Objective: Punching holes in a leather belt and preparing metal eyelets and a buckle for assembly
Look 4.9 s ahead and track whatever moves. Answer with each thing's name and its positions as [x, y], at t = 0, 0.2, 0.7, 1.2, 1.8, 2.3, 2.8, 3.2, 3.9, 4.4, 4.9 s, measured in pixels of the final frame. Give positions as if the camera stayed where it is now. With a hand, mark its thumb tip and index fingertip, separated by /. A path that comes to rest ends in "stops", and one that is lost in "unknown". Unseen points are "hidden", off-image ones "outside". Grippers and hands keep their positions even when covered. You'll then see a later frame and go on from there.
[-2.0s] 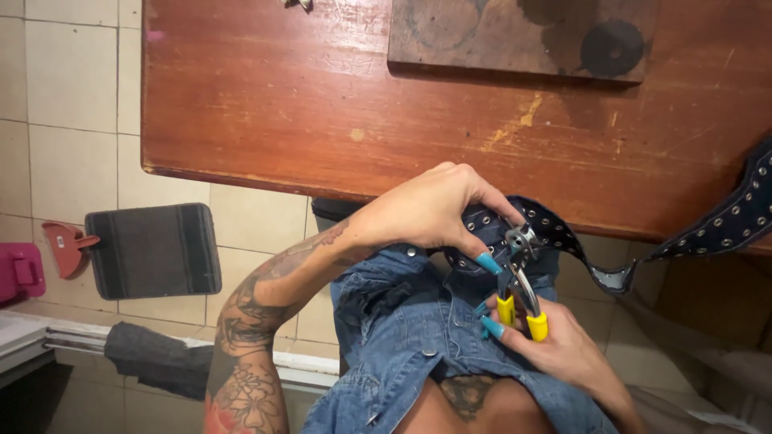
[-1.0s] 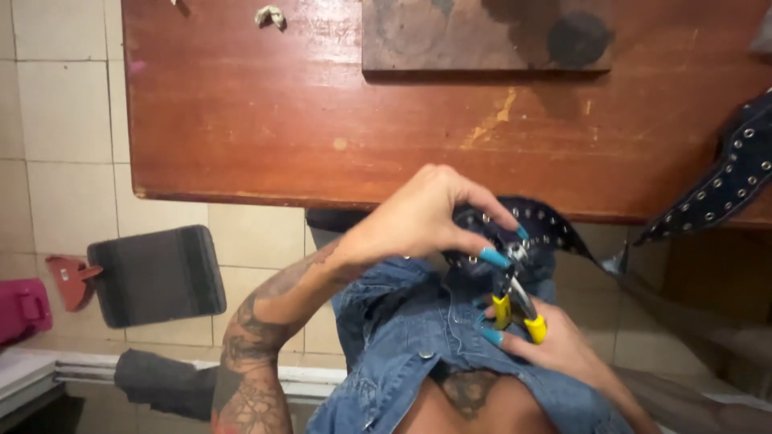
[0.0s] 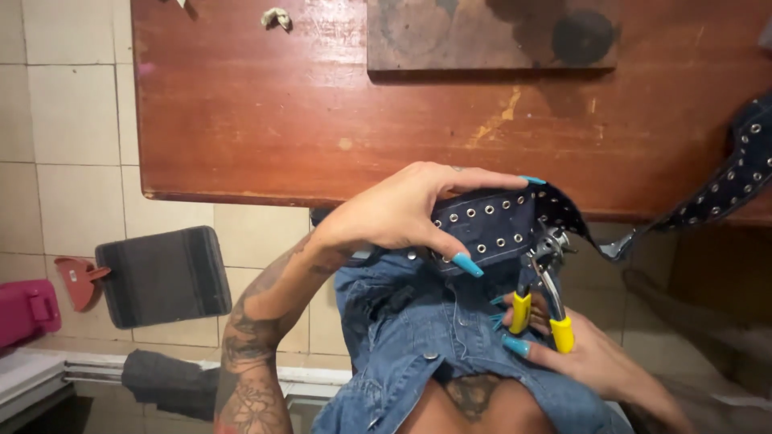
yellow-handled revolving punch pliers: [543, 280] [536, 276] [519, 278] [514, 270] [514, 269] [512, 269] [511, 267] [510, 269] [505, 289] [529, 273] [523, 266]
navy belt with metal eyelets and buckle: [537, 211] [534, 206] [525, 211] [521, 220] [519, 209] [522, 210] [525, 210] [523, 212] [539, 225] [554, 217] [549, 210]
left hand: [475, 269]/[522, 181] [472, 268]/[521, 177] [468, 252]/[500, 214] [463, 259]/[496, 218] [469, 254]/[493, 210] [470, 253]/[497, 211] [471, 249]/[498, 208] [469, 249]/[495, 207] [483, 272]/[524, 227] [473, 279]/[517, 218] [460, 275]/[517, 210]
right hand: [514, 344]/[505, 308] [507, 337]/[498, 297] [501, 324]/[493, 311] [501, 328]/[490, 319] [497, 334]/[485, 319] [492, 329]/[487, 321] [492, 333]/[483, 319] [489, 333]/[484, 322] [475, 323]/[490, 328] [508, 334]/[492, 305] [496, 327]/[490, 316]

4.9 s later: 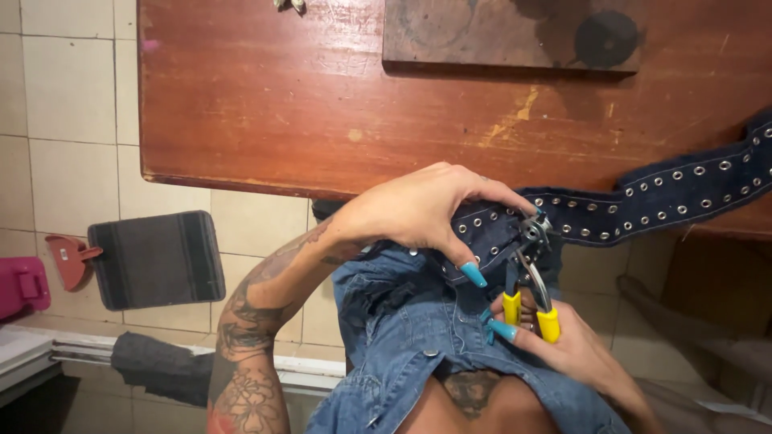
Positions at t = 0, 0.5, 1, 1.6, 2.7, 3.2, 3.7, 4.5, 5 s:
yellow-handled revolving punch pliers: [530, 269] [528, 268] [527, 266] [506, 287] [525, 265] [526, 264] [519, 278] [540, 274] [528, 283]
navy belt with metal eyelets and buckle: [567, 215] [572, 210] [576, 211] [590, 207] [574, 195] [575, 192] [588, 197] [585, 194] [576, 199]
left hand: [471, 275]/[533, 212] [474, 268]/[532, 205] [476, 269]/[535, 205] [486, 264]/[549, 228] [463, 271]/[534, 208] [467, 270]/[535, 204] [488, 271]/[547, 216] [461, 274]/[548, 203] [495, 250]/[536, 220]
right hand: [500, 328]/[493, 317] [496, 326]/[493, 316] [499, 319]/[495, 315] [487, 323]/[494, 319] [502, 322]/[487, 304] [502, 321]/[493, 312] [486, 312]/[505, 323] [517, 330]/[502, 303] [504, 328]/[504, 324]

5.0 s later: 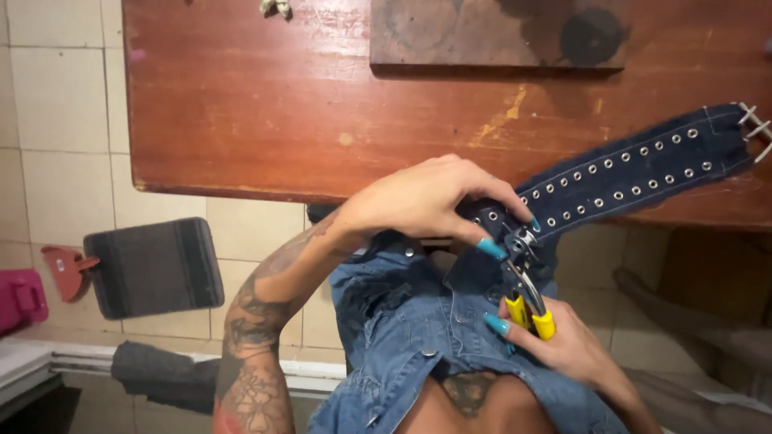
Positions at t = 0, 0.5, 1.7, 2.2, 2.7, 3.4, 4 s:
navy belt with metal eyelets and buckle: [567, 195] [561, 202] [559, 197] [573, 196] [576, 201] [560, 204] [556, 213]
left hand: [489, 248]/[529, 217] [474, 252]/[529, 222] [474, 259]/[522, 221] [480, 274]/[549, 221] [496, 267]/[545, 209] [477, 266]/[528, 223] [472, 249]/[527, 225]
right hand: [501, 326]/[501, 321] [502, 334]/[491, 324] [496, 320]/[496, 313] [490, 329]/[484, 310] [500, 320]/[501, 320] [506, 331]/[491, 313] [503, 333]/[489, 320]

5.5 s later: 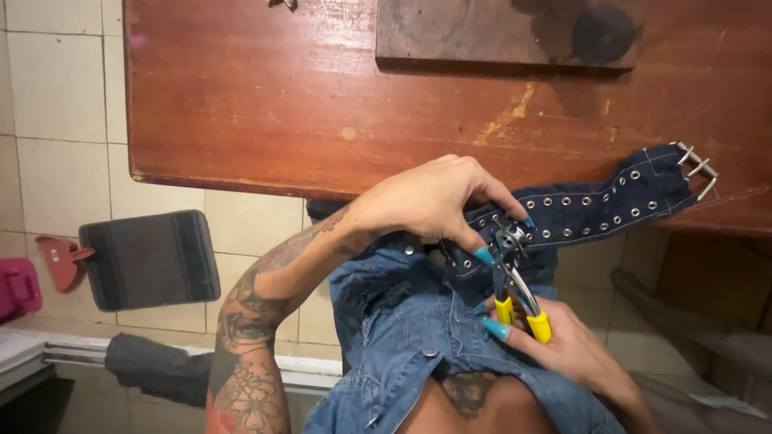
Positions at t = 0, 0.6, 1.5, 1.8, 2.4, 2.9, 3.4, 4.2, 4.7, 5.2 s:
yellow-handled revolving punch pliers: [513, 277] [515, 291] [537, 280] [534, 282] [535, 285] [558, 285] [547, 288] [531, 285] [527, 282] [528, 279]
navy belt with metal eyelets and buckle: [557, 215] [572, 215] [571, 207] [569, 209] [563, 204] [560, 216] [561, 218] [553, 221] [554, 219] [551, 207]
left hand: [476, 251]/[524, 218] [494, 267]/[549, 219] [495, 257]/[535, 217] [486, 256]/[544, 217] [476, 267]/[546, 214] [476, 278]/[557, 196] [472, 279]/[558, 201] [494, 252]/[554, 210] [486, 257]/[538, 220] [485, 248]/[532, 203]
right hand: [495, 329]/[488, 311] [481, 315]/[488, 316] [511, 328]/[505, 316] [502, 342]/[500, 325] [512, 341]/[492, 301] [529, 342]/[513, 295] [529, 338]/[507, 305] [509, 331]/[499, 309] [509, 330]/[493, 319] [514, 324]/[505, 309]

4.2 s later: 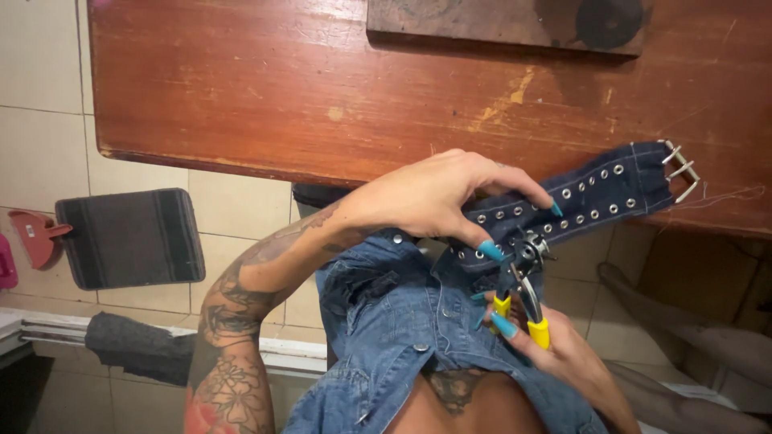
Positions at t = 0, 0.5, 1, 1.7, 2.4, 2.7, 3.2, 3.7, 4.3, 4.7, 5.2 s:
yellow-handled revolving punch pliers: [522, 280] [518, 278] [519, 273] [510, 280] [507, 277] [508, 275] [508, 271] [505, 289] [535, 283] [521, 288] [525, 290]
navy belt with metal eyelets and buckle: [552, 218] [553, 216] [551, 203] [539, 218] [539, 215] [538, 211] [539, 207] [544, 222] [538, 240] [543, 232] [526, 235]
left hand: [488, 248]/[554, 207] [479, 253]/[536, 216] [478, 244]/[531, 198] [472, 256]/[521, 215] [478, 258]/[522, 209] [475, 252]/[521, 208] [473, 245]/[520, 202] [482, 268]/[555, 205] [486, 284]/[547, 222] [488, 282]/[548, 216] [486, 282]/[544, 228]
right hand: [498, 327]/[488, 303] [497, 325]/[481, 313] [503, 319]/[494, 303] [496, 323]/[481, 312] [497, 330]/[477, 324] [496, 321]/[479, 307] [494, 317]/[483, 301] [472, 312]/[480, 315] [521, 329]/[493, 313] [504, 326]/[493, 309] [514, 335]/[486, 322]

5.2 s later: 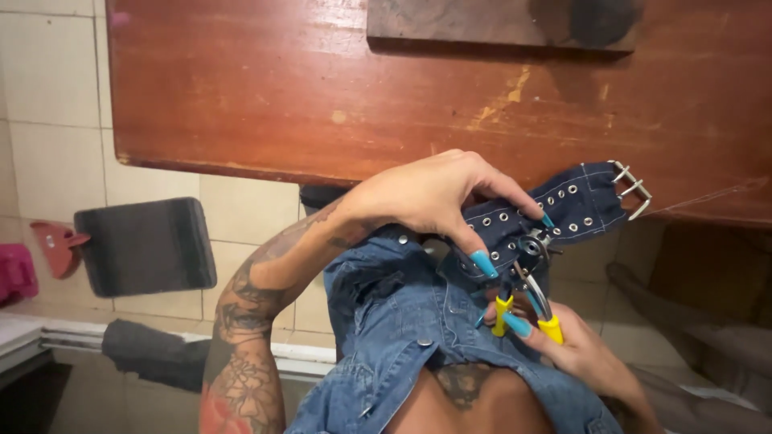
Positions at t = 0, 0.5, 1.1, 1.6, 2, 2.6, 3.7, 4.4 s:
yellow-handled revolving punch pliers: [527, 283] [522, 271] [520, 271] [525, 271] [509, 267] [530, 269] [520, 269] [523, 273]
navy belt with metal eyelets and buckle: [522, 225] [510, 217] [508, 213] [526, 211] [526, 201] [504, 210] [492, 217] [500, 218]
left hand: [485, 271]/[540, 218] [485, 261]/[535, 204] [484, 262]/[535, 202] [490, 247]/[560, 200] [488, 247]/[562, 190] [474, 260]/[546, 194] [463, 261]/[531, 203] [471, 262]/[541, 202]
right hand: [516, 327]/[489, 316] [509, 317]/[491, 321] [506, 314]/[503, 324] [486, 296]/[495, 297] [482, 293]/[493, 293] [513, 306]/[513, 313] [502, 311]/[483, 311] [486, 305]/[491, 301]

